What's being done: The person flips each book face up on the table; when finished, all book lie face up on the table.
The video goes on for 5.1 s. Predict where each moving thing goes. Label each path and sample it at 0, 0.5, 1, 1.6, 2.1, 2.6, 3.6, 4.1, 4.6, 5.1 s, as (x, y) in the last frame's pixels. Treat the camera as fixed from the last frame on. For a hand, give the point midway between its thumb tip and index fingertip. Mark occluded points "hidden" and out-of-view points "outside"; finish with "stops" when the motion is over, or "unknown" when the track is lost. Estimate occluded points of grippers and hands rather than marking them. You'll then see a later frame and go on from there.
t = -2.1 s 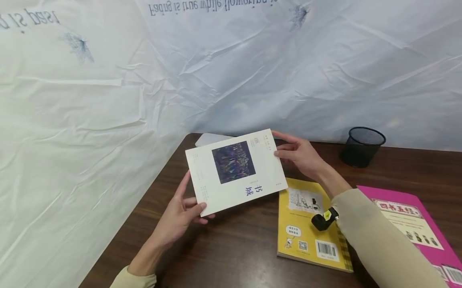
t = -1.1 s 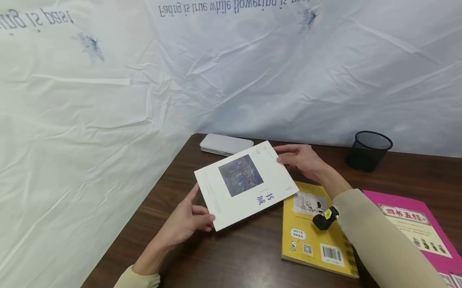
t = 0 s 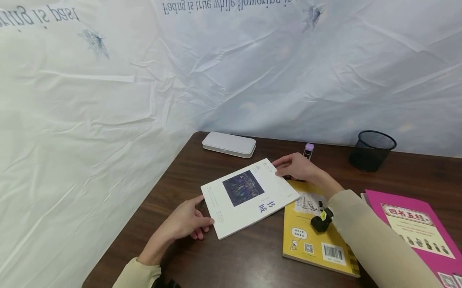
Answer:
white paperback magazine: (249, 194) (249, 196) (249, 196) (248, 196) (247, 197) (244, 198) (230, 207) (228, 208) (228, 206) (228, 202)
left hand: (210, 209) (205, 199) (204, 190) (204, 191) (203, 193) (200, 199) (188, 226) (191, 224) (192, 224) (194, 220)
right hand: (277, 169) (285, 168) (297, 187) (296, 198) (294, 197) (291, 193) (271, 183) (267, 179) (267, 178) (267, 176)

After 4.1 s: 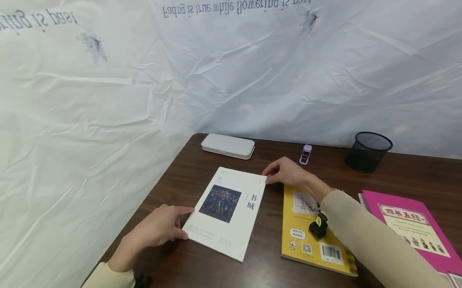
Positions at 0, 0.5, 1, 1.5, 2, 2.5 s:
white paperback magazine: (227, 209) (227, 207) (227, 203) (230, 193) stops
left hand: (191, 226) (191, 226) (194, 222) (198, 211) stops

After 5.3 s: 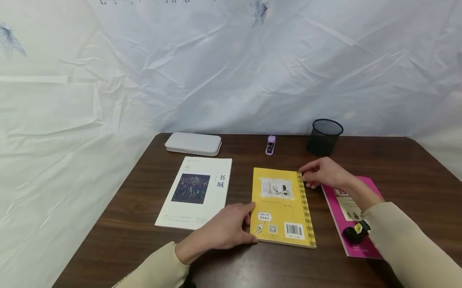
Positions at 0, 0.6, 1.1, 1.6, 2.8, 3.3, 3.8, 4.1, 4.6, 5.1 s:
yellow paperback book: (280, 205) (281, 205) (281, 206) (281, 206) (281, 202) (281, 194) (282, 185) (284, 176) (281, 167) (281, 166)
left hand: (258, 232) (258, 229) (257, 225) (257, 224) (255, 224) (249, 210) (249, 193) (247, 189) (244, 187) (243, 177)
right hand: (303, 176) (305, 175) (307, 174) (307, 174) (308, 172) (314, 167) (322, 162) (324, 162) (328, 158) (329, 153)

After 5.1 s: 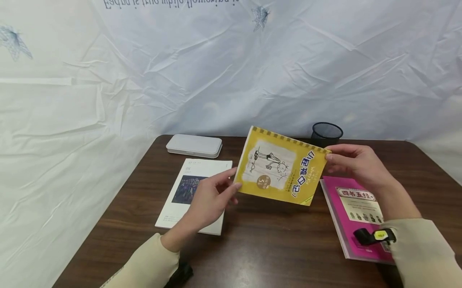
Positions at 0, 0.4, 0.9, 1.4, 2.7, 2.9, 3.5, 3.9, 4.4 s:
yellow paperback book: (281, 167) (278, 175) (269, 188) (265, 197) stops
left hand: (243, 178) (239, 180) (232, 194) (230, 208) (223, 197) (228, 187) (229, 178) (228, 179) (226, 183)
right hand: (328, 155) (318, 158) (307, 170) (299, 178) (298, 183) (302, 186) (303, 214) (303, 217) (303, 212)

